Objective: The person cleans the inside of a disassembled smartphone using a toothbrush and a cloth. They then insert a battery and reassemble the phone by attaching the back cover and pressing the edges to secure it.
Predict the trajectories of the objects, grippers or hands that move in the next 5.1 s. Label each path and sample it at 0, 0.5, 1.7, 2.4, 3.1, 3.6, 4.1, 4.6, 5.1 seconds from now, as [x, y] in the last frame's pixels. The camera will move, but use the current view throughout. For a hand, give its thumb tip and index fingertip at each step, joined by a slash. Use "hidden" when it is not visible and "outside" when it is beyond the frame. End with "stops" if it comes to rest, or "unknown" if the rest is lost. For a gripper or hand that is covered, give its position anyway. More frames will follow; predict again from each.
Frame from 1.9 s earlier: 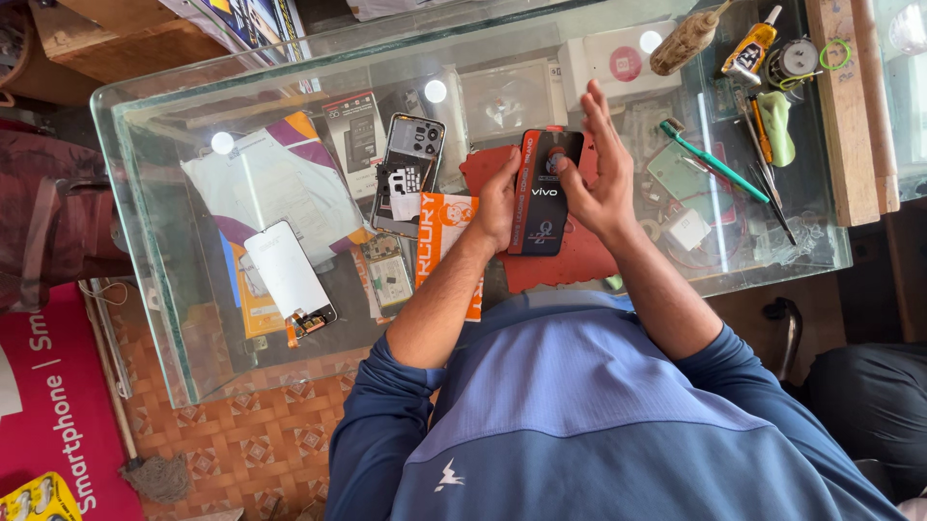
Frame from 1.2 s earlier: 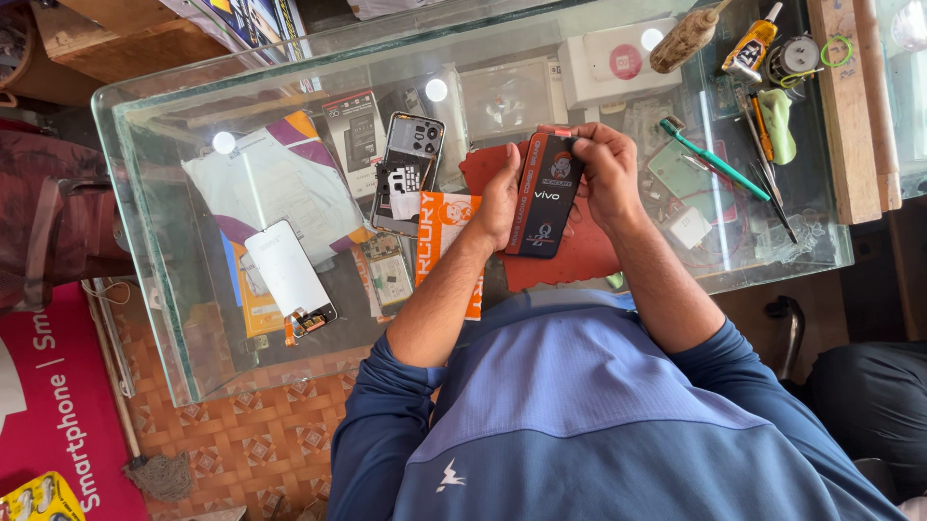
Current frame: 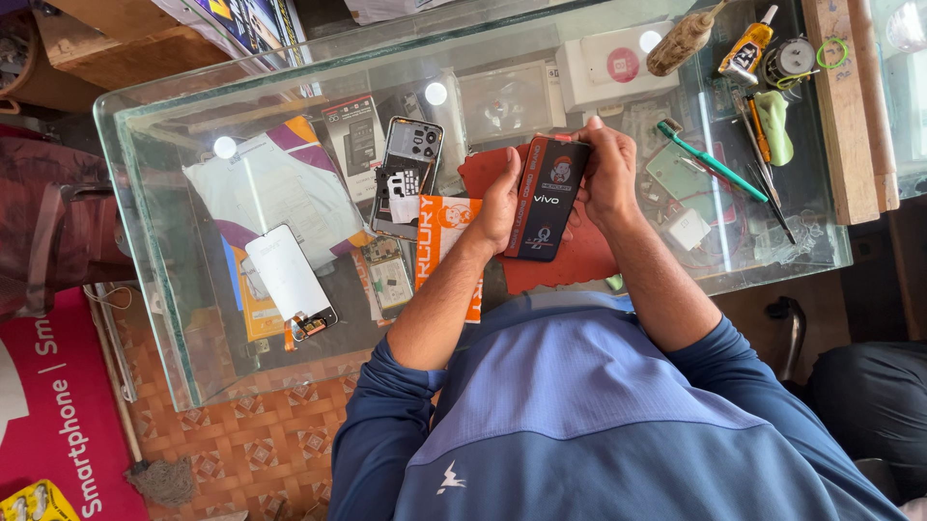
black vivo smartphone with red-striped screen film: [546, 200] [528, 174] [524, 174] [526, 173] [516, 163] [509, 133] [516, 112] [529, 123] [518, 124]
left hand: [505, 149]/[572, 165] [485, 139]/[534, 138] [480, 134]/[542, 134] [483, 133]/[542, 130] [467, 130]/[528, 124] [459, 102]/[516, 88] [464, 78]/[527, 70] [483, 84]/[549, 86] [472, 91]/[532, 85]
right hand: [588, 122]/[567, 148] [560, 165]/[551, 132] [585, 140]/[552, 136] [610, 162]/[629, 147] [586, 172]/[597, 154] [578, 171]/[585, 155] [579, 173]/[585, 158] [592, 122]/[568, 110] [590, 74]/[543, 86]

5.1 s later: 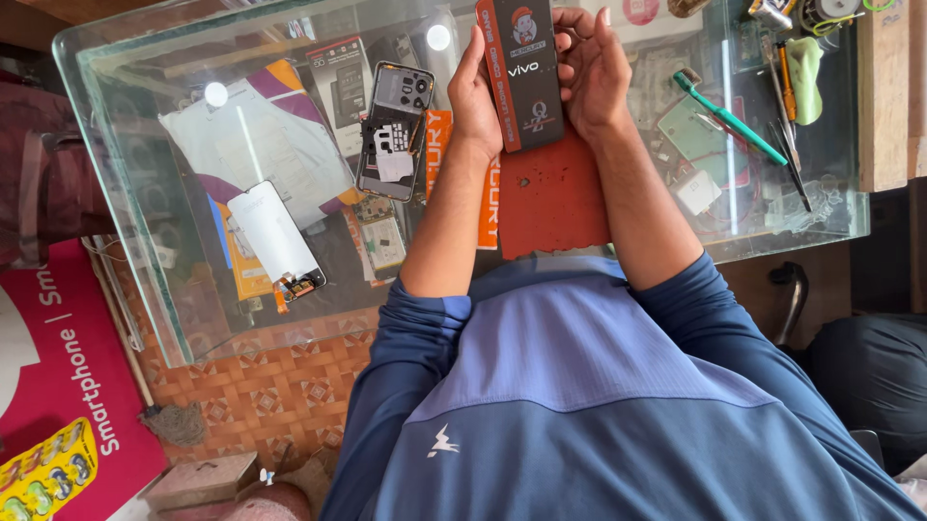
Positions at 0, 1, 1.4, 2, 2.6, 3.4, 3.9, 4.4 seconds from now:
black vivo smartphone with red-striped screen film: [523, 69] [529, 68] [529, 66] [532, 64] [534, 64] [542, 79] [545, 91] [542, 88]
left hand: [472, 29]/[539, 22] [482, 22]/[553, 26] [484, 18]/[554, 26] [487, 15]/[557, 28] [488, 13]/[547, 21] [512, 16]/[573, 44] [517, 26]/[571, 52] [511, 28]/[571, 55]
right hand: [606, 10]/[552, 24] [588, 22]/[554, 34] [588, 19]/[551, 30] [584, 18]/[550, 30] [586, 19]/[551, 30] [578, 19]/outside [574, 16]/[558, 27] [587, 7]/[556, 27]

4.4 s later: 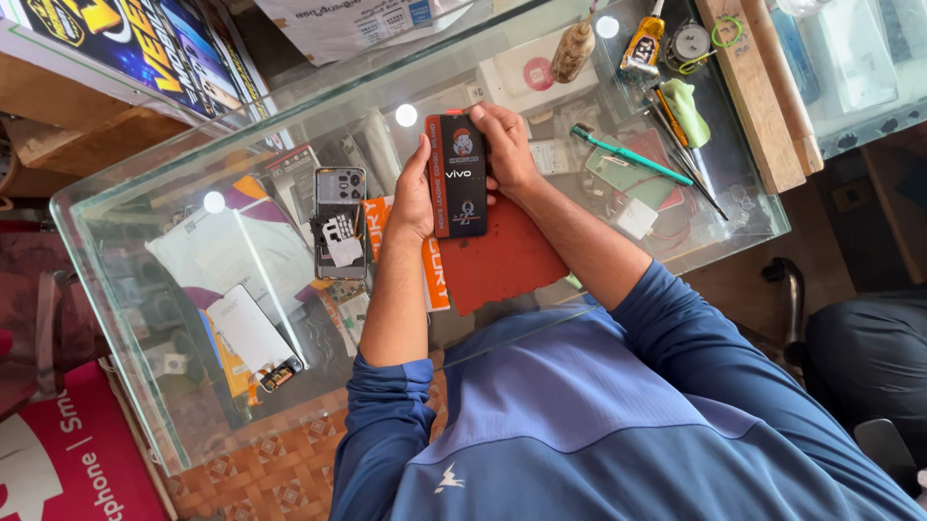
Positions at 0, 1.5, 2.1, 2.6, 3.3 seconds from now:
black vivo smartphone with red-striped screen film: [458, 175] [443, 154] [446, 152] [447, 153] [430, 154]
left hand: [419, 134]/[478, 144] [396, 117]/[460, 111] [401, 115]/[462, 113] [401, 117]/[463, 114] [382, 121]/[441, 114]
right hand: [478, 108]/[459, 125] [537, 178]/[539, 158] [603, 169]/[608, 161] [595, 161]/[611, 161] [506, 210]/[544, 192]

